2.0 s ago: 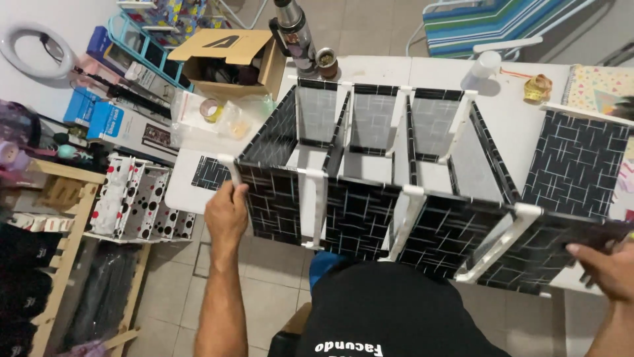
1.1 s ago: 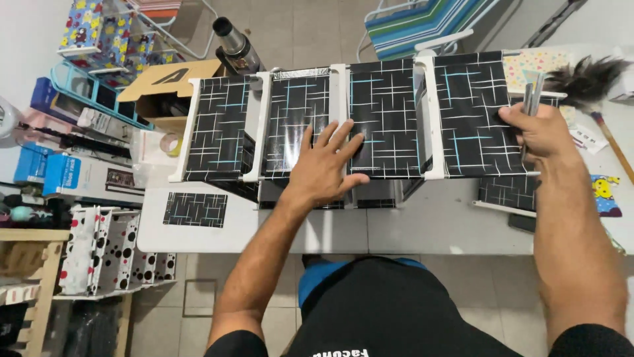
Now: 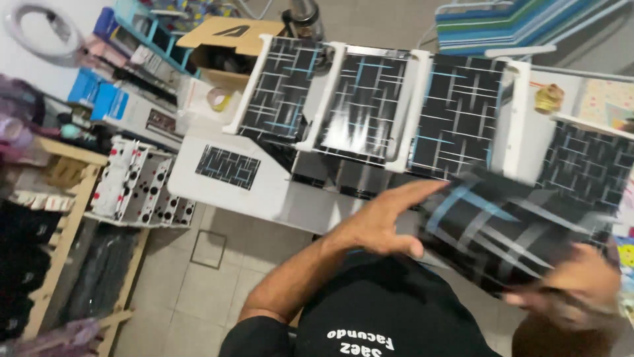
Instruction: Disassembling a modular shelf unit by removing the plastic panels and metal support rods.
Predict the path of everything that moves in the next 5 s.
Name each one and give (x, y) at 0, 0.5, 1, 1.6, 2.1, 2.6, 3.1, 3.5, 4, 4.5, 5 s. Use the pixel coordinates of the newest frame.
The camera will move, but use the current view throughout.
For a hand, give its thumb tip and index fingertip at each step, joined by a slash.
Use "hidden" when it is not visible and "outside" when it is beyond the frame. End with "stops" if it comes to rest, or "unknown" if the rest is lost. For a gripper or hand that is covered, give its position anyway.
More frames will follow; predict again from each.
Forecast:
black patterned modular shelf unit: (376, 119) (376, 119) (376, 119) (376, 119) (376, 119) (376, 119) (376, 119) (357, 125) (348, 115) (344, 118) (352, 114)
small black patterned side panel: (505, 233) (309, 234) (235, 176) (225, 172) stops
pair of metal rods: (500, 202) (357, 229) (291, 218) (271, 180) (274, 141) (268, 128) (249, 107) hidden hidden hidden hidden
metal support rod: (558, 208) (558, 208) (558, 208) (558, 208) (558, 208) (558, 208) (558, 208) (534, 198) (582, 213) (575, 202) (577, 216)
left hand: (420, 249)/(438, 198) (269, 233)/(275, 223) (211, 179)/(210, 177) (227, 164)/(234, 164) (270, 146)/(271, 142) (256, 137)/(253, 133) (206, 127)/(199, 117) (491, 201)/(495, 175) (532, 207)/(523, 195) (539, 206)/(525, 193) (544, 214)/(533, 203)
right hand: (505, 265)/(529, 273) (347, 241)/(346, 232) (269, 220)/(278, 218) (252, 177)/(257, 173) (264, 197)/(277, 191) (307, 229)/(314, 230) outside (520, 192)/(525, 206) (528, 201)/(538, 207) (542, 198)/(553, 203) (541, 208)/(556, 229)

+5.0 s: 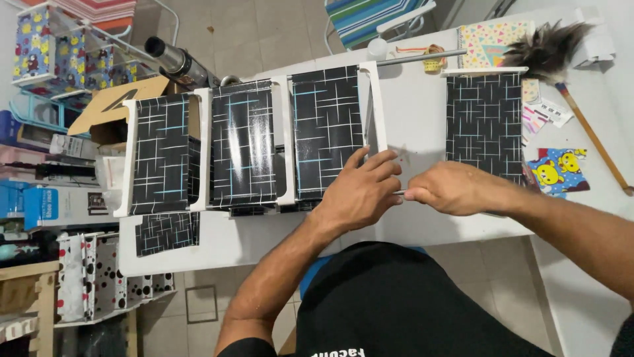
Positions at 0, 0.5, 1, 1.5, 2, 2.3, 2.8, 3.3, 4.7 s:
black patterned modular shelf unit: (250, 147) (257, 150) (257, 157) (257, 157) (257, 156) (252, 156) (249, 153) (253, 161) (255, 160)
metal support rod: (426, 193) (433, 196) (437, 194) (440, 196) (442, 202) (488, 178) (394, 64) (418, 29) (378, 41)
metal support rod: (421, 58) (421, 58) (421, 58) (421, 58) (421, 58) (421, 58) (411, 64) (404, 73) (417, 84)
left hand: (402, 201)/(394, 192) (406, 206)/(400, 196) (407, 208)/(403, 198) (408, 208)/(403, 200) (411, 215)/(408, 204) (402, 208)/(395, 203) (389, 89)/(370, 60) (407, 80)/(402, 57) (376, 81)/(357, 78)
right hand: (403, 193)/(426, 205) (415, 187)/(427, 200) (437, 197)/(433, 183) (430, 204)/(447, 197) (436, 212)/(449, 207) (481, 174)/(497, 184) (401, 62)/(404, 66) (389, 46)/(398, 46) (405, 88)/(432, 99)

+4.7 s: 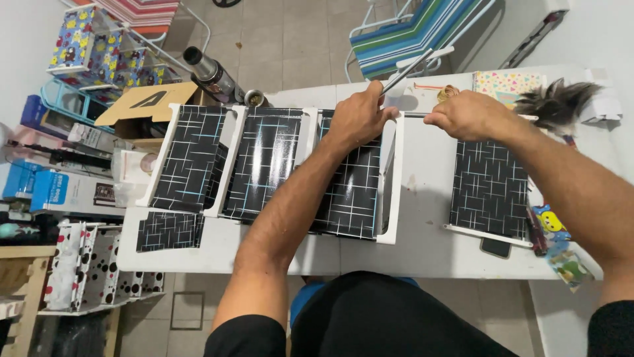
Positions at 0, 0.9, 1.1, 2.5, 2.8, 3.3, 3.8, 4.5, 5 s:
black patterned modular shelf unit: (269, 169) (278, 191) (276, 191) (286, 227) (287, 225) (294, 226) (302, 217) (277, 228) (269, 208)
metal support rod: (404, 72) (430, 113) (428, 109) (458, 144) (466, 141) (476, 147) (481, 119) (507, 155) (484, 103)
metal support rod: (436, 116) (456, 162) (455, 163) (480, 197) (481, 196) (492, 200) (499, 174) (482, 208) (556, 209)
left hand: (399, 109)/(381, 104) (424, 156)/(398, 140) (426, 155)/(396, 137) (449, 199)/(416, 176) (458, 198)/(421, 173) (465, 204)/(426, 177) (458, 178)/(436, 159) (456, 208)/(456, 186) (447, 156)/(435, 142)
right hand: (424, 118)/(449, 131) (444, 163)/(470, 174) (444, 165)/(470, 173) (451, 196)/(475, 206) (457, 199)/(488, 207) (469, 200)/(500, 214) (480, 179)/(487, 181) (469, 196)/(477, 213) (538, 210)/(549, 225)

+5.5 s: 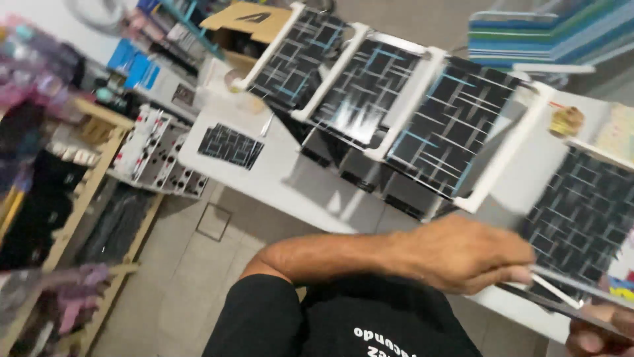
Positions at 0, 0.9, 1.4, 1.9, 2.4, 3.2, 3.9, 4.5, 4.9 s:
black patterned modular shelf unit: (376, 114) (376, 114) (376, 114) (376, 114) (377, 99) (376, 108) (390, 131) (419, 177) (392, 168)
metal support rod: (570, 285) (260, 116) (262, 105) (273, 118) stops
metal support rod: (565, 309) (254, 121) (258, 101) (270, 117) stops
black shelf tier with white brackets: (495, 154) (495, 154) (495, 154) (495, 154) (511, 146) (532, 185) (523, 195) (551, 201) (488, 188)
left hand: (518, 258)/(511, 258) (263, 139)/(265, 143) (266, 134)/(263, 126) (335, 193)/(335, 193) (468, 203)/(470, 189) (466, 215)/(458, 220) (304, 144)/(293, 128) (305, 167)/(305, 161) (291, 137)/(291, 133)
right hand: (611, 271)/(589, 258) (318, 225)/(327, 220) (339, 250)/(350, 250) (541, 211)/(543, 216) (459, 207)/(477, 198) (486, 245)/(499, 243) (451, 241)/(465, 248) (551, 220)/(564, 242) (483, 204)/(496, 190)

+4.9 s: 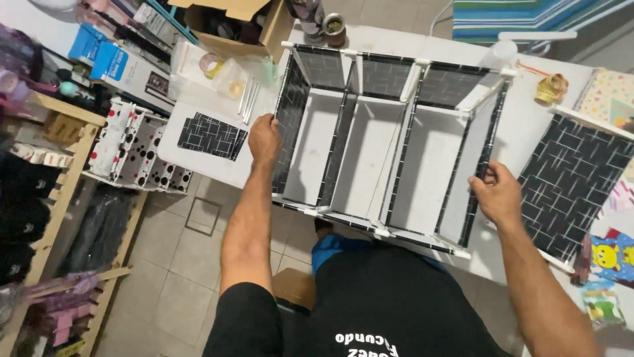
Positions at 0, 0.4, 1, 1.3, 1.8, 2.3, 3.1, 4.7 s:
black patterned modular shelf unit: (381, 149) (371, 139) (371, 139) (373, 140) (365, 143) (370, 132) (374, 88) (372, 66)
black shelf tier with white brackets: (477, 164) (469, 162) (468, 165) (470, 171) (477, 173) (504, 153) (516, 134) (618, 238)
small black patterned side panel: (421, 238) (421, 238) hidden hidden hidden (430, 226) (465, 106) (458, 81)
left hand: (274, 123)/(274, 118) (380, 190)/(379, 172) (434, 250)/(425, 246) (437, 257)/(424, 253) (432, 254)/(420, 248) (458, 224)/(459, 210) (470, 200)/(464, 184) (402, 225)/(402, 223)
right hand: (473, 179)/(485, 165) (454, 239)/(468, 208) (437, 255)/(445, 253) (436, 261)/(446, 260) (454, 264)/(461, 262) (470, 229)/(473, 226) (513, 138)/(554, 103) outside

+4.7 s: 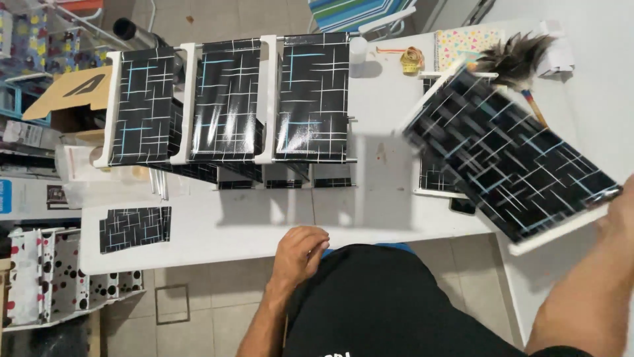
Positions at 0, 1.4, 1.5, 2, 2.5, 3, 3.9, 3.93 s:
black patterned modular shelf unit: (233, 114) (223, 114) (214, 116) (230, 112) stops
black shelf tier with white brackets: (510, 159) (447, 141) stops
small black patterned side panel: (312, 97) (338, 96) (355, 98) (414, 149) (269, 232) (157, 229) (127, 225) (127, 225)
left hand: (327, 239)/(327, 237) (293, 160)/(279, 132) (293, 160)/(279, 133) (307, 196)/(298, 181) (250, 231)/(253, 224) (133, 240)/(131, 236) (223, 214)/(217, 199) (228, 209)/(221, 194)
right hand: outside/(619, 173) (359, 100)/(364, 110) (376, 101)/(382, 110) (424, 160)/(426, 156) (289, 241)/(286, 240) (229, 225)/(231, 218) (339, 225)/(343, 224) (343, 222)/(347, 221)

